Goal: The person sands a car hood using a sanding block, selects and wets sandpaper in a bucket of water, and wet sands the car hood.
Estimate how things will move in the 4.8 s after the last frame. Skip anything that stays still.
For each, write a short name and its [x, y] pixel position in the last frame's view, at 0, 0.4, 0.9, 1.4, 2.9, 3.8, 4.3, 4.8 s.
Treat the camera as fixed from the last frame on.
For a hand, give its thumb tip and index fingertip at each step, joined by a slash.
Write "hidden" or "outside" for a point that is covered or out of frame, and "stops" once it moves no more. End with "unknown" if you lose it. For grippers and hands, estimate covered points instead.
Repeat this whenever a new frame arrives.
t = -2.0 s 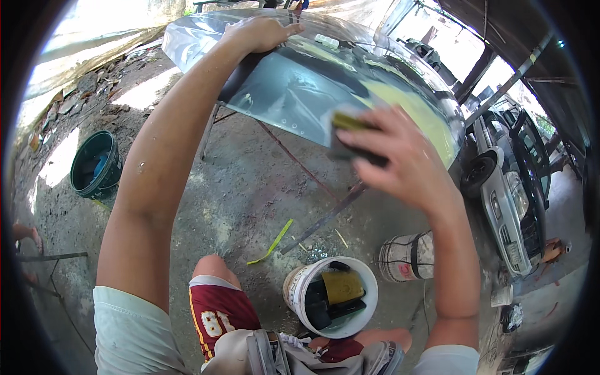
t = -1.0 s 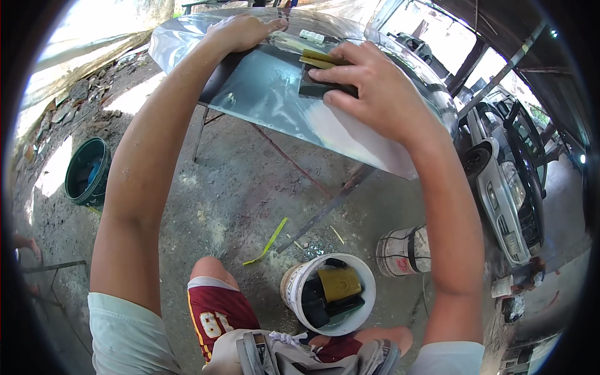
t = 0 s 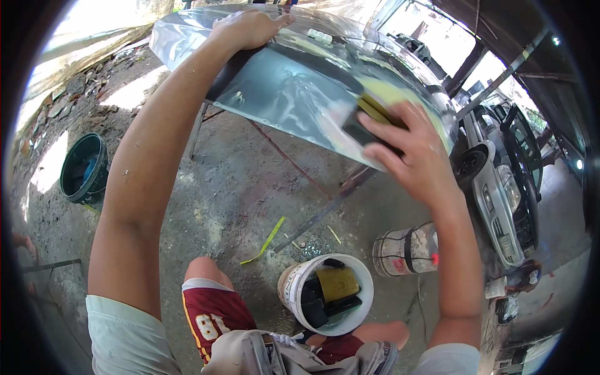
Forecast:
black sanding block wrapped in yellow-backed sandpaper: [372, 124] [352, 107] [366, 139] [340, 105] [330, 129] [320, 114] [406, 226] [361, 254]
left hand: [291, 22]/[266, 26] [279, 17]/[268, 19] [287, 20]/[268, 22] [293, 18]/[271, 25] [277, 16]/[263, 16] [275, 12]/[261, 15] [349, 140]/[293, 79] [415, 214]/[393, 151]
right hand: [363, 142]/[358, 112] [350, 142]/[348, 111] [358, 154]/[352, 126] [346, 129]/[337, 104] [336, 151]/[324, 123] [329, 134]/[315, 108] [398, 245]/[405, 221] [354, 260]/[358, 243]

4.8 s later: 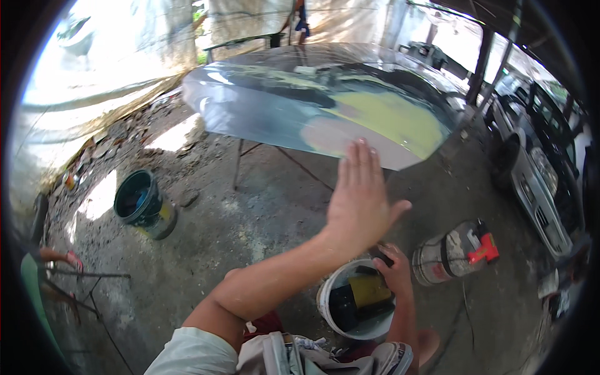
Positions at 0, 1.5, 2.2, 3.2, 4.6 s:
black sanding block wrapped in yellow-backed sandpaper: [380, 255] [395, 168] [410, 165] [423, 157] [431, 145]
left hand: [405, 201]/[369, 149] [316, 81]/[309, 78] stops
right hand: [373, 261]/[377, 245] [379, 176]/[393, 158] [420, 154]/[426, 149] [432, 143]/[436, 140] [446, 129]/[447, 127]

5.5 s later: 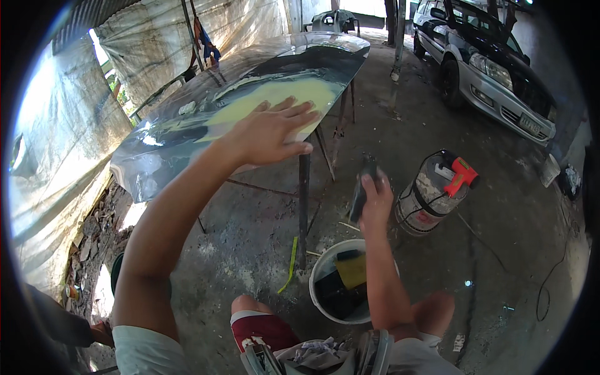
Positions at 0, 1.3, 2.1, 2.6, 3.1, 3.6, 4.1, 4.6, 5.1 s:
black sanding block wrapped in yellow-backed sandpaper: [364, 187] [330, 99] [295, 119] [265, 107] [288, 122] [282, 122] [241, 117] [176, 138] [293, 126]
left hand: [305, 142]/[308, 110] [251, 133]/[239, 106] [184, 125]/[173, 130] [181, 128]/[175, 126] [181, 132]/[174, 142] [179, 125]/[174, 129] [176, 132]/[175, 120] [155, 153]/[151, 141] [151, 155]/[146, 147]
right hand: [364, 177]/[371, 165] [333, 115]/[325, 96] [302, 123]/[282, 116] [284, 120]/[266, 111] [299, 132]/[286, 121] [292, 129]/[279, 114] [260, 125]/[247, 113] [188, 137]/[173, 131] [300, 128]/[275, 129]

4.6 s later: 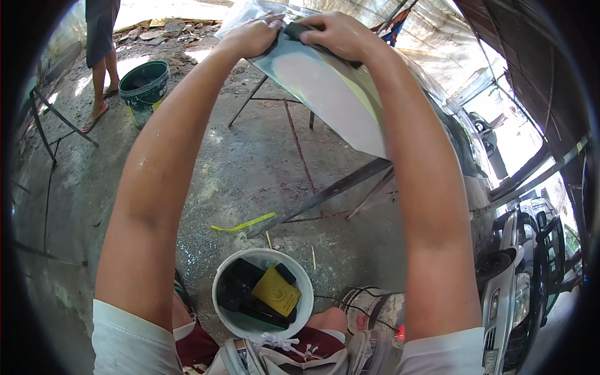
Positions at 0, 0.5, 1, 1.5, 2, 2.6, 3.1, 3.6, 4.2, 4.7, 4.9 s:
black sanding block wrapped in yellow-backed sandpaper: [300, 33] [390, 137] [381, 125] [294, 37] [408, 202] [382, 157] [341, 82] [299, 56] [297, 74] [340, 130] [366, 224]
left hand: [272, 27]/[280, 18] [267, 25]/[272, 17] [260, 19]/[267, 11] [272, 25]/[275, 20] [265, 23]/[272, 15] [261, 19]/[268, 12] [271, 22]/[278, 14] [277, 24]/[278, 17] [271, 26]/[274, 17] [269, 29]/[268, 24] [330, 66]/[322, 45]
right hand: [309, 43]/[304, 28] [392, 146]/[376, 120] [384, 145]/[361, 117] [304, 46]/[293, 31] [412, 219]/[400, 198] [373, 176]/[372, 149] [347, 117]/[348, 92] [313, 79]/[298, 62] [304, 78]/[293, 66] [349, 150]/[330, 129] [368, 240]/[363, 220]

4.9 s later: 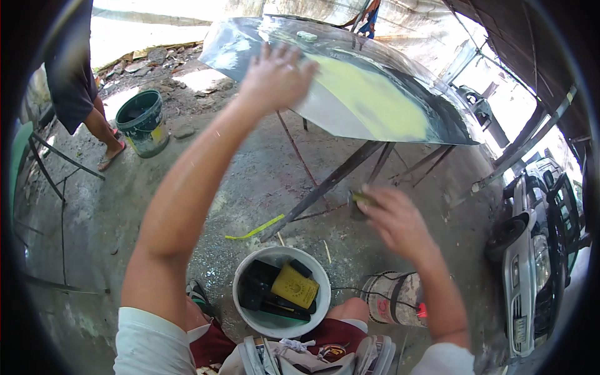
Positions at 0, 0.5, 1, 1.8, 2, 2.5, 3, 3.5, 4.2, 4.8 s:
black sanding block wrapped in yellow-backed sandpaper: [366, 205] [324, 245] [274, 265] [285, 294] [285, 287] [281, 276] [334, 272] [330, 112] [384, 144] [332, 101]
left hand: [308, 67]/[298, 50] [326, 252]/[322, 240] [283, 261]/[271, 261] [287, 265]/[290, 280] [282, 249]/[285, 266] [257, 242]/[265, 253] [316, 239]/[308, 246] [345, 133]/[313, 107] [372, 137]/[363, 109] [347, 102]/[337, 85]
right hand: [371, 221]/[362, 202] [318, 250]/[338, 229] [279, 282]/[282, 270] [328, 166]/[317, 164] [317, 150]/[315, 114] [363, 178]/[338, 151] [388, 173]/[368, 149] [358, 102]/[347, 86] [391, 74]/[379, 74] [391, 74]/[378, 79]

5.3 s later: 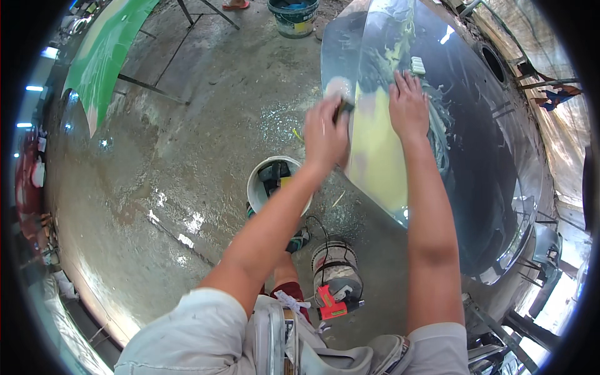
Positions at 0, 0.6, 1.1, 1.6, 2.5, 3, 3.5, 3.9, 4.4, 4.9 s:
black sanding block wrapped in yellow-backed sandpaper: [339, 112] [334, 79] [339, 95] [342, 94] [335, 169] [328, 80] [330, 105] [325, 69] [339, 146] [344, 131]
left hand: [342, 113]/[333, 95] [341, 87]/[334, 76] [343, 88]/[332, 80] [345, 93]/[335, 83] [338, 173]/[338, 154] [330, 97]/[330, 79] [333, 121]/[335, 104] [328, 83]/[329, 64] [338, 146]/[339, 122] [342, 138]/[345, 117]

